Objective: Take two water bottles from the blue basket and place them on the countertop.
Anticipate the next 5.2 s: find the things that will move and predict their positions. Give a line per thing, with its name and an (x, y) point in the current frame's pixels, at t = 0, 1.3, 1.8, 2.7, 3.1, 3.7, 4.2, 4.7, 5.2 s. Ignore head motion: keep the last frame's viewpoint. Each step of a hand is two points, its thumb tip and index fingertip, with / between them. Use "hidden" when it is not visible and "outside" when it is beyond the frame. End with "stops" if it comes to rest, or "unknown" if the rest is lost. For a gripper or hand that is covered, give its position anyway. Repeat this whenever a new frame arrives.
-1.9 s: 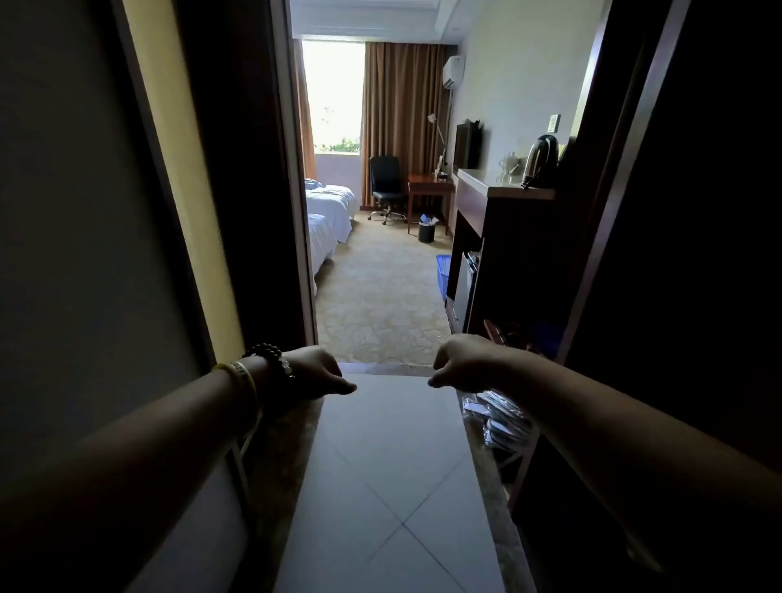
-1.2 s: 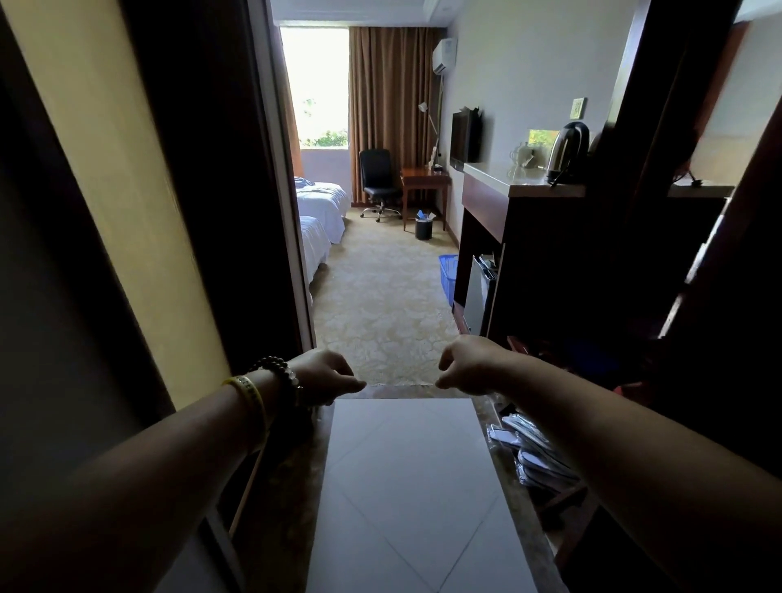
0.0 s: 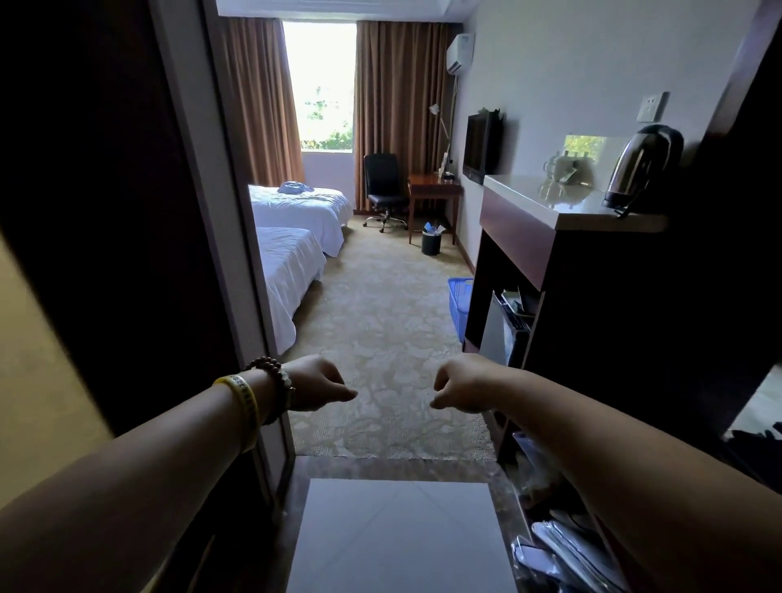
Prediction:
left hand: (357, 394)/(335, 396) (369, 259)/(359, 267) (383, 252)/(375, 257) (369, 224)/(364, 230) (376, 223)/(372, 229) (390, 211)/(386, 216) (387, 207)/(384, 212) (373, 195)/(370, 199) (391, 197)/(388, 201)
right hand: (427, 402)/(440, 403) (401, 270)/(407, 272) (418, 259)/(422, 260) (397, 224)/(401, 227) (398, 223)/(402, 225) (413, 212)/(416, 214) (409, 209)/(413, 212) (393, 198)/(396, 200) (408, 202)/(411, 204)

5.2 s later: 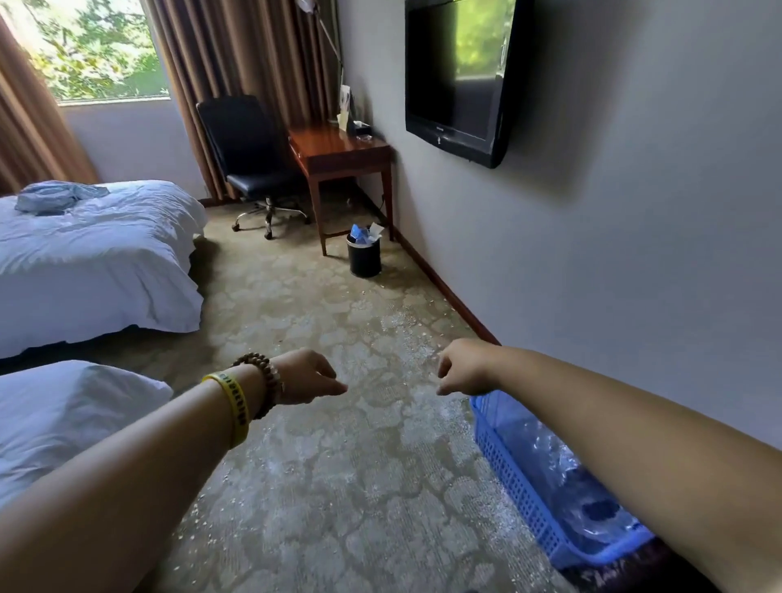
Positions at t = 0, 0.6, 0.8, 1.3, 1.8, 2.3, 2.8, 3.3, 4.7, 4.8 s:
left hand: (349, 384)/(334, 382) (503, 302)/(488, 304) (545, 296)/(530, 298) (597, 274)/(589, 276) (575, 288)/(570, 293) (558, 357)/(557, 358) (538, 443)/(543, 442) (544, 451)/(566, 438) (542, 448)/(530, 439) (541, 452)/(532, 444)
right hand: (433, 391)/(439, 384) (573, 328)/(578, 332) (614, 341)/(626, 348) (653, 325)/(662, 338) (621, 341)/(640, 357) (590, 402)/(592, 408) (572, 457)/(573, 458) (552, 458)/(559, 456) (563, 453)/(569, 451) (559, 452)/(566, 458)

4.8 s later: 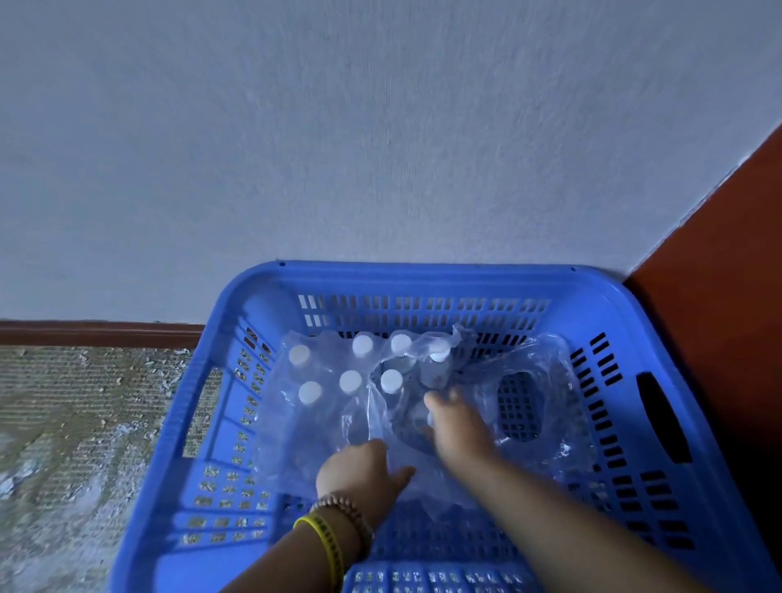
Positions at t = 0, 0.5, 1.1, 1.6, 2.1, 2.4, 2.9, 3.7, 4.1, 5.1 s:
clear water bottle with white cap: (433, 418) (437, 417) (413, 411) (368, 418) (366, 399) (371, 384) (378, 398) (389, 417) (383, 380) hidden
clear water bottle with white cap: (437, 362) hidden hidden (435, 367) (452, 383) (452, 349) (415, 417) (449, 420) (449, 387) hidden
left hand: (411, 462)/(378, 459) (479, 448)/(425, 361) (433, 381)/(447, 394) (390, 397)/(397, 401) (387, 381)/(393, 387) (382, 345)/(429, 358) unknown
right hand: (423, 411)/(433, 401) (420, 392)/(428, 381) (442, 306)/(465, 333) (423, 365)/(442, 339) (440, 370)/(453, 362) (452, 288)/(473, 301) (398, 279)/(443, 326) (417, 341)/(426, 376) (426, 314)/(429, 341) unknown

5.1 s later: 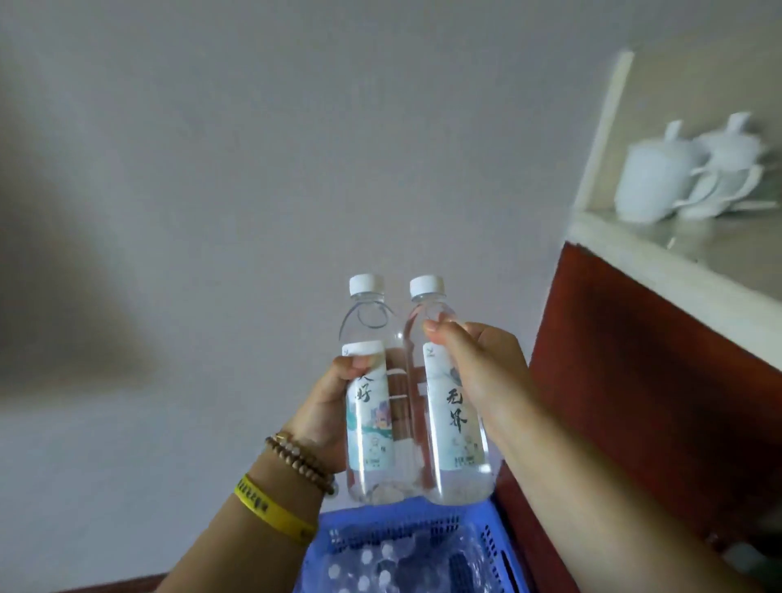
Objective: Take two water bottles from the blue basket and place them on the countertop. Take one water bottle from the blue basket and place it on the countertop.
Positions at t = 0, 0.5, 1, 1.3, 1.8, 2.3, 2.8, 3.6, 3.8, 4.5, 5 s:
clear water bottle with white cap: (375, 394) outside outside outside outside outside outside outside stops
clear water bottle with white cap: (445, 394) outside outside outside outside outside outside outside stops
right hand: (425, 328)/(447, 357) outside outside outside outside outside outside outside outside outside outside

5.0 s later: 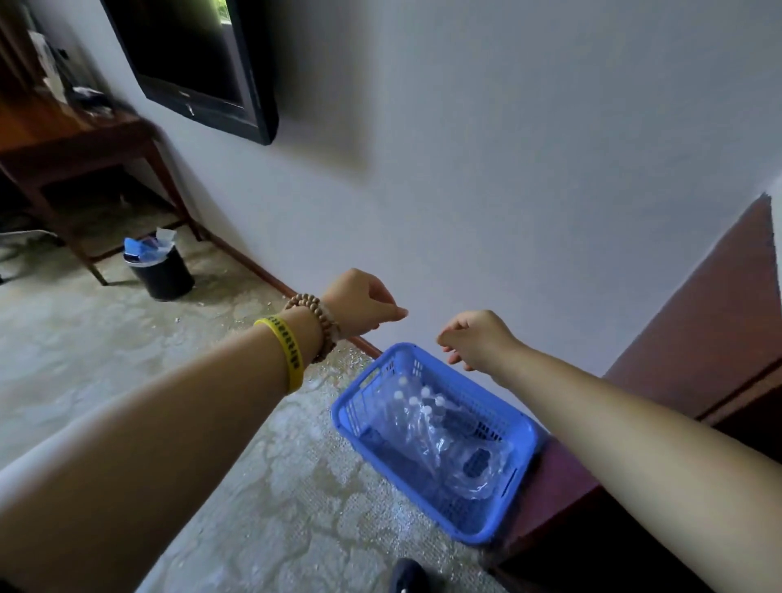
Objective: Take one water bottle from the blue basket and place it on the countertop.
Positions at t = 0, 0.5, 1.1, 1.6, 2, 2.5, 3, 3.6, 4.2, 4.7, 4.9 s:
clear water bottle with white cap: hidden (422, 407) (422, 407) (422, 407) (421, 408) (434, 404) (445, 314) (570, 128) hidden hidden hidden
left hand: (406, 308)/(394, 311) (408, 284)/(400, 285) (417, 388)/(413, 387) (421, 427)/(420, 423) (417, 427)/(416, 423) (429, 424)/(429, 406) (458, 306)/(472, 327) (574, 119)/(605, 77) unknown
right hand: (444, 338)/(442, 344) (442, 308)/(441, 307) (439, 396)/(438, 397) (434, 420)/(436, 424) (420, 409)/(423, 415) (434, 405)/(441, 403) (481, 298)/(464, 304) (657, 131)/(602, 147) unknown

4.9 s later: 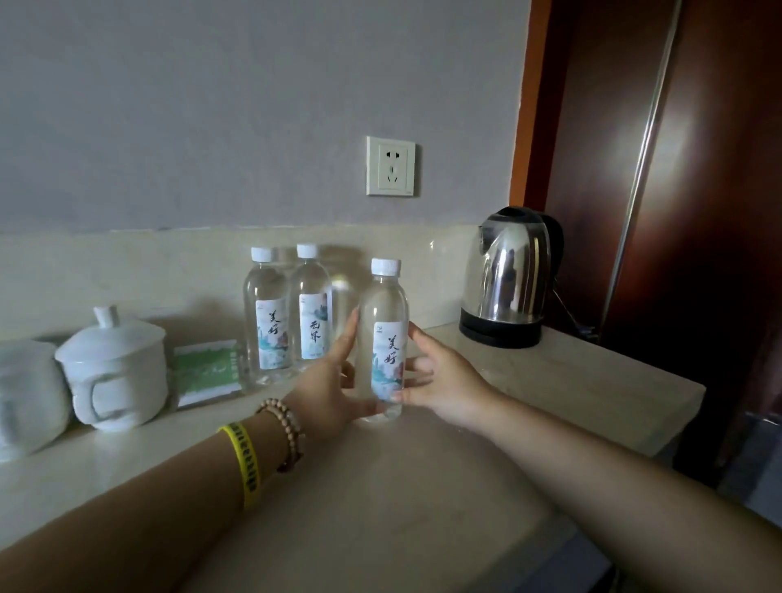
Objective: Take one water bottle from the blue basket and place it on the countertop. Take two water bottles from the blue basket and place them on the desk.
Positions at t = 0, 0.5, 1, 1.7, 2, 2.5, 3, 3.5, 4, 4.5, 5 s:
clear water bottle with white cap: (382, 341) (356, 306) (347, 303) (373, 304) hidden hidden hidden hidden hidden hidden hidden
left hand: (389, 403)/(355, 302) (353, 342)/(341, 338) (348, 337)/(345, 339) (191, 433)/(192, 438) unknown
right hand: (386, 397)/(395, 315) (350, 350)/(355, 296) (342, 350)/(353, 327) (227, 445)/(217, 422) unknown

